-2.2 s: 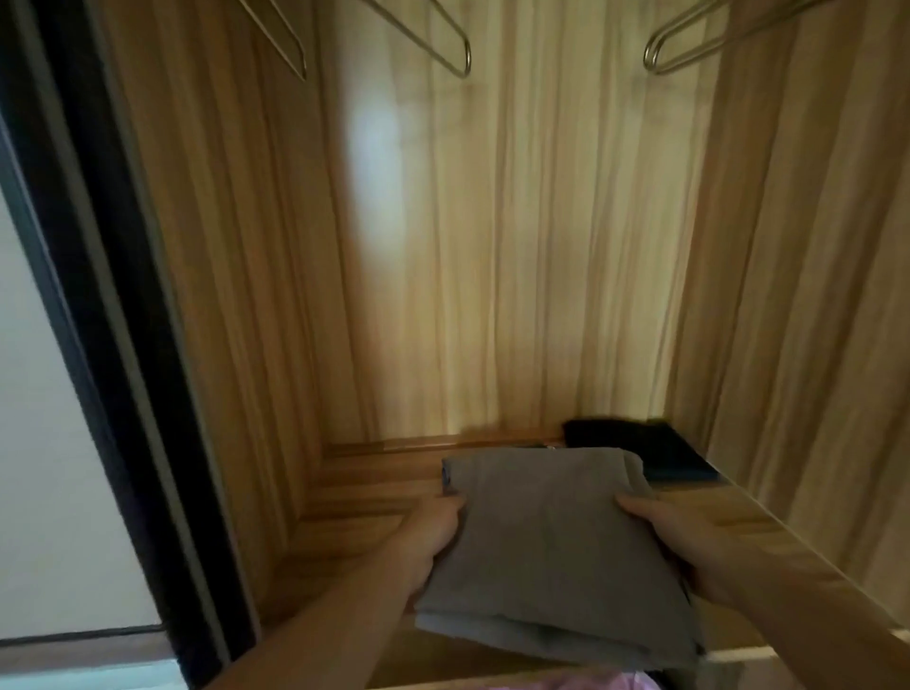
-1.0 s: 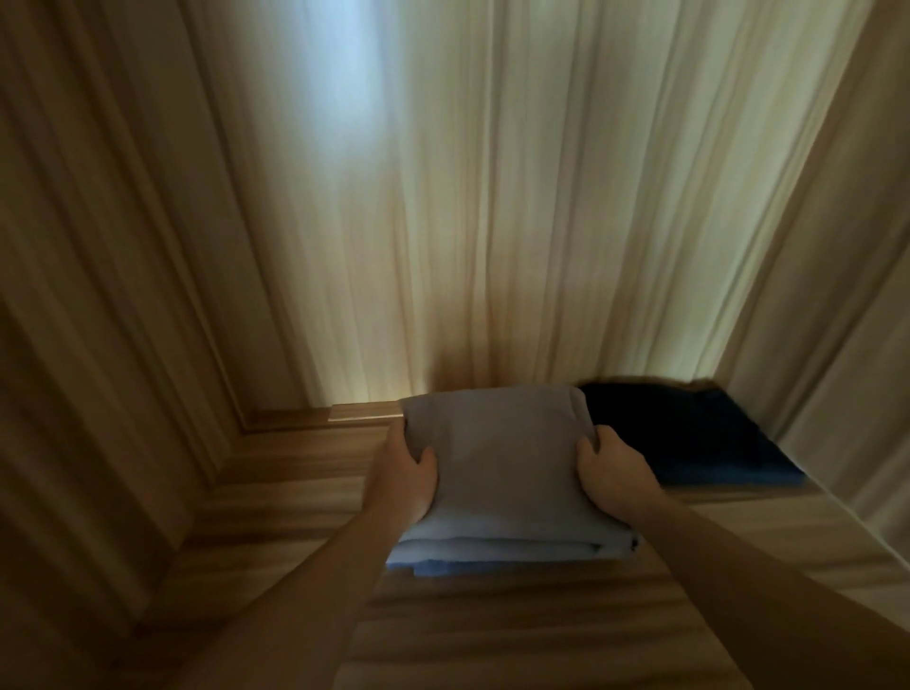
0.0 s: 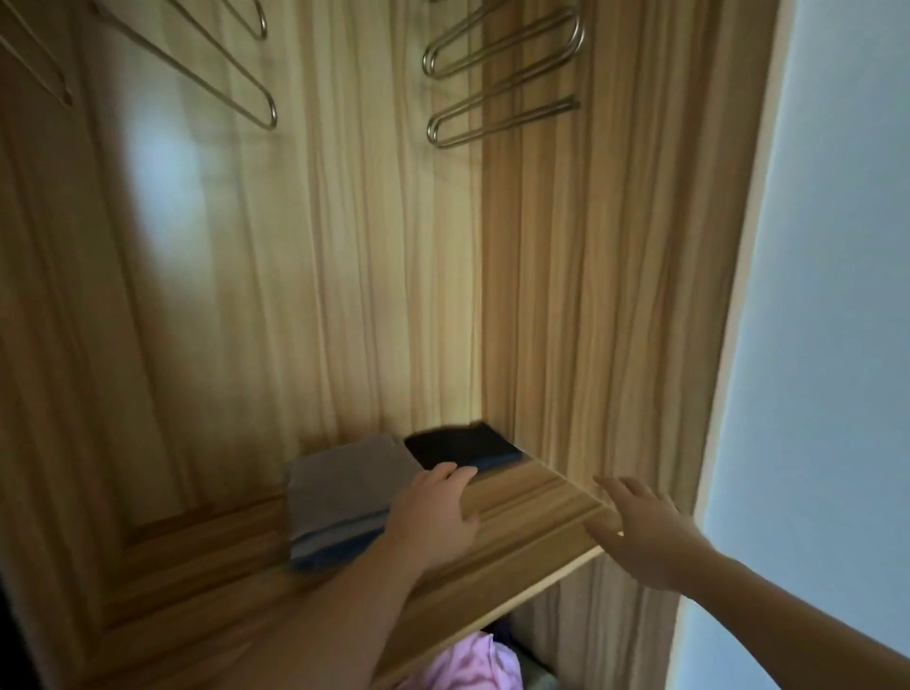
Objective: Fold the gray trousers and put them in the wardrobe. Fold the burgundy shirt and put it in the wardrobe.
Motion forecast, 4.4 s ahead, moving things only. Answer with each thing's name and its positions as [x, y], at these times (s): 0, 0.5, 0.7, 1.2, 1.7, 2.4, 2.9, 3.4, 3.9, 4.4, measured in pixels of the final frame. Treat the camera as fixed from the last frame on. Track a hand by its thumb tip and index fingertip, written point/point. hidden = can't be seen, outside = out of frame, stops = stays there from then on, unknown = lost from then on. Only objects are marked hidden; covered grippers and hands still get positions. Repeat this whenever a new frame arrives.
left hand: [478, 507]/[476, 459] outside/[807, 643] outside unknown
right hand: [581, 514]/[592, 467] outside unknown

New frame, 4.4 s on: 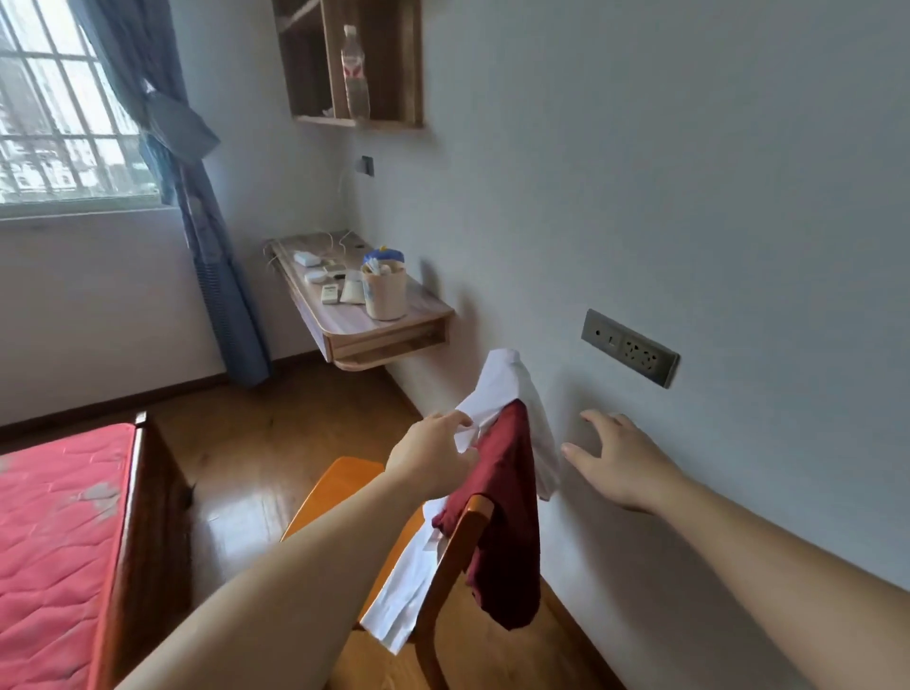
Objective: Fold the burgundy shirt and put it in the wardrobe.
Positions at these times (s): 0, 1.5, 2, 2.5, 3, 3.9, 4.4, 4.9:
burgundy shirt: [505, 512] [395, 511] outside outside outside outside outside outside
left hand: [474, 443]/[474, 420] [192, 491]/[202, 485] unknown
right hand: [562, 441]/[582, 408] [253, 372]/[275, 423] outside unknown

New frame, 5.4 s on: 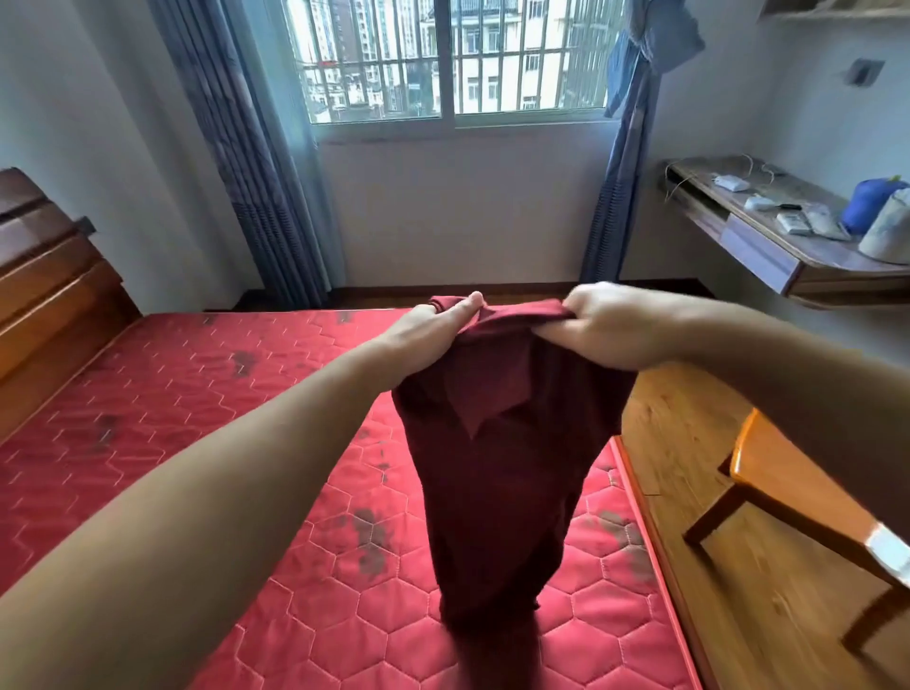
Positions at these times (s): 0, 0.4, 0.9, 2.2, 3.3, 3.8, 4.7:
burgundy shirt: [498, 448] [519, 363] [506, 404] [525, 439] [449, 464] [473, 449] [484, 485]
left hand: [482, 287]/[477, 316] [495, 242]/[487, 231] [457, 205]/[477, 206] [442, 303]/[467, 303] [463, 274]/[448, 299] [415, 312]/[413, 292] [512, 352]/[508, 340]
right hand: [524, 321]/[577, 348] [539, 110]/[517, 114] [493, 359]/[503, 278] [581, 218]/[565, 236] [542, 301]/[530, 319] [573, 266]/[555, 238] [491, 359]/[490, 315]

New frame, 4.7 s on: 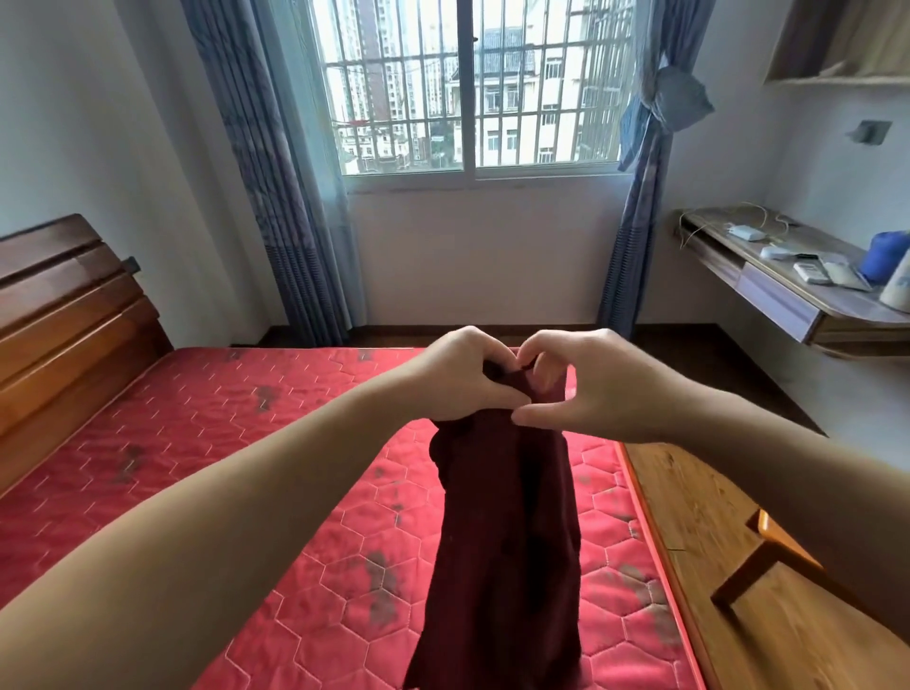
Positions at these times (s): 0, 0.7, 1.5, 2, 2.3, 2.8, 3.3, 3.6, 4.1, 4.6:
burgundy shirt: [505, 534] [521, 535] [569, 541] [560, 530] [542, 528] [496, 488] [488, 468] [497, 546] [463, 342] [450, 325]
left hand: [533, 402]/[529, 392] [483, 391]/[485, 366] [489, 356]/[495, 365] [542, 357]/[567, 369] [525, 370]/[548, 367] [445, 341]/[464, 336] [413, 324]/[434, 320] [435, 443]/[451, 443] [392, 171]/[402, 176] [375, 311]/[372, 332]
right hand: [513, 410]/[512, 367] [510, 401]/[485, 384] [555, 441]/[555, 445] [560, 345]/[556, 351] [545, 370]/[545, 384] [604, 390]/[607, 384] [587, 348]/[573, 320] [593, 455]/[602, 451] [536, 162]/[529, 169] [516, 326]/[500, 325]

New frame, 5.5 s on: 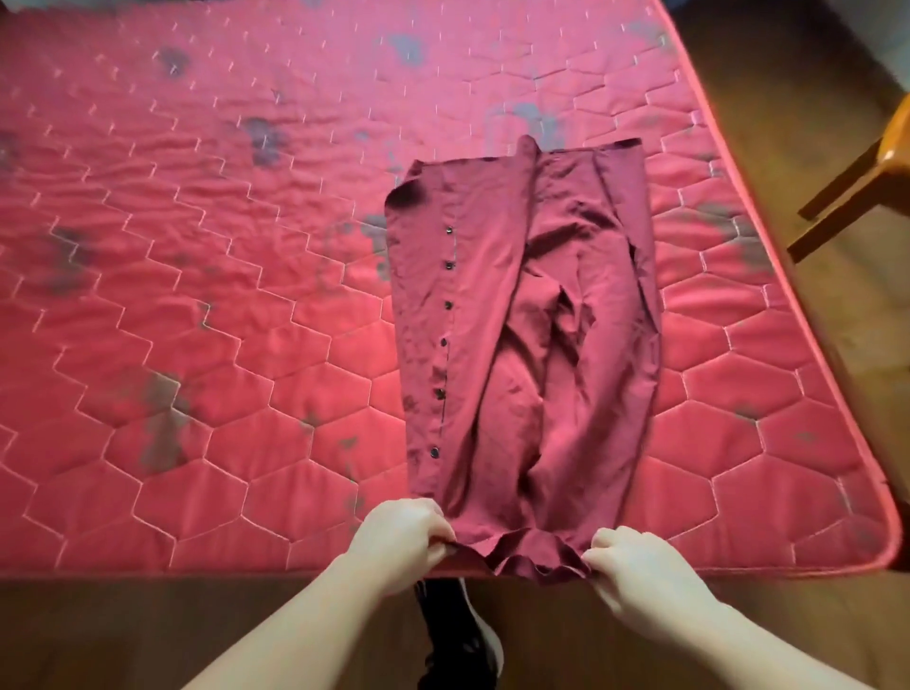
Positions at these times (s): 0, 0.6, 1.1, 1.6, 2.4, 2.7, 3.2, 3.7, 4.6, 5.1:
burgundy shirt: [529, 356] [527, 305] [523, 271] [527, 245] [517, 241] [512, 238] [515, 238] [499, 236] [514, 233] [510, 254]
left hand: [453, 538]/[462, 530] [465, 378]/[469, 381] [483, 267]/[482, 274] [447, 178]/[448, 179] [393, 178]/[389, 184] [391, 177]/[377, 167] [401, 237]/[402, 247] [399, 242]/[399, 252] [496, 209]/[487, 183] [481, 224]/[474, 199]
right hand: [584, 567]/[586, 569] [607, 406]/[597, 416] [573, 271]/[565, 272] [556, 161]/[567, 161] [541, 177]/[537, 173] [534, 173]/[537, 180] [460, 219]/[452, 211] [435, 244]/[417, 214] [539, 141]/[533, 138] [531, 236]/[530, 222]

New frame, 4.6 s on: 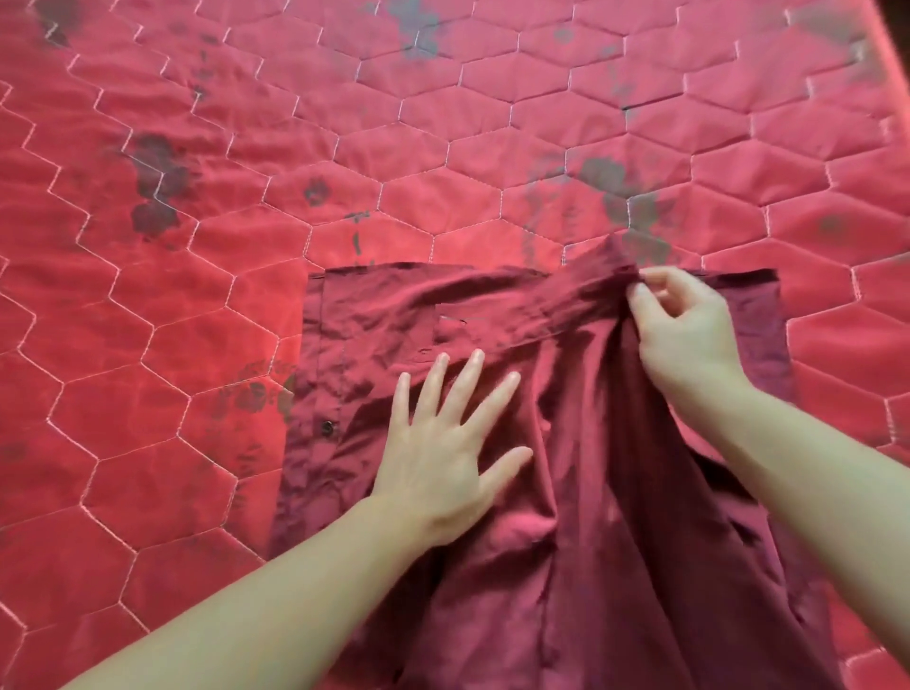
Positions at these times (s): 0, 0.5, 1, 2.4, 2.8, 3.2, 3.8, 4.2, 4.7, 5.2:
burgundy shirt: [555, 477] [542, 478] [542, 478] [415, 457] [440, 472] [506, 473] [460, 471] [455, 482] [468, 478] [494, 502]
left hand: [526, 448]/[514, 369] [494, 436]/[489, 366] [537, 660]/[528, 567] [364, 479]/[365, 498] [399, 570]/[418, 517] [614, 618]/[648, 596] [480, 614]/[484, 569] [425, 622]/[409, 601] [297, 569]/[263, 566] [419, 608]/[418, 589]
right hand: [629, 288]/[619, 281] [586, 474]/[586, 418] outside/[652, 623] [362, 492]/[383, 526] [510, 375]/[521, 381] [750, 289]/[751, 286] [524, 450]/[544, 378] [453, 622]/[480, 504] [360, 647]/[387, 541] [448, 437]/[427, 462]

